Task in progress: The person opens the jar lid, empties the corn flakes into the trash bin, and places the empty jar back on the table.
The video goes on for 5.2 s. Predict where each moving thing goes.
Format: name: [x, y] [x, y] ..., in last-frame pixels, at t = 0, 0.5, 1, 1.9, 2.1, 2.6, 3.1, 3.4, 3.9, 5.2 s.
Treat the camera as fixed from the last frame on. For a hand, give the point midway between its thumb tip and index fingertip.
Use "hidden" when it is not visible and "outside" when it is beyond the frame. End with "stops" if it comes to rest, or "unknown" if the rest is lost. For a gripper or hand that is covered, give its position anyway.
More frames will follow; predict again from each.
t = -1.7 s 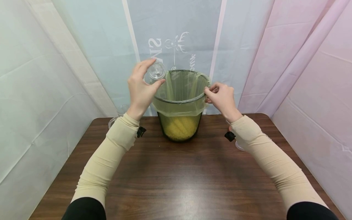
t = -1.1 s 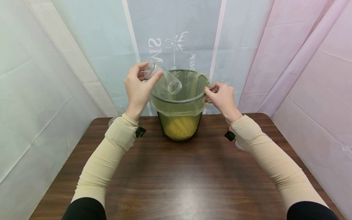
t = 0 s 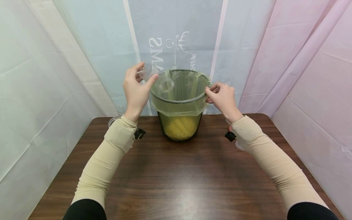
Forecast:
clear plastic jar: [157, 79] [161, 75] [162, 75] [158, 81] [157, 80] [156, 80] [151, 77] [149, 78] [144, 83] [131, 95]
left hand: [151, 66] [149, 65] [148, 65] [148, 70] [150, 73] [148, 79] [145, 85] [145, 82] [143, 87] [135, 102]
right hand: [211, 89] [211, 89] [211, 89] [210, 89] [210, 87] [213, 86] [216, 88] [218, 90] [220, 93] [222, 108]

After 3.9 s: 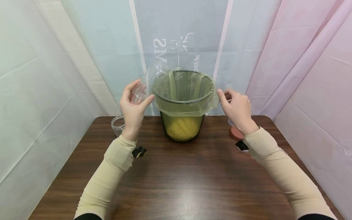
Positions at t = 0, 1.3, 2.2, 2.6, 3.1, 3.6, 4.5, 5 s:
clear plastic jar: [149, 83] [136, 95] [133, 110] [131, 115] [127, 119] [124, 125] [120, 133] [119, 136]
left hand: [148, 87] [139, 101] [138, 116] [136, 119] [133, 125] [130, 131] [125, 137] [122, 140]
right hand: [223, 94] [225, 109] [222, 121] [221, 128] [220, 133] [223, 137] [228, 139] [230, 140]

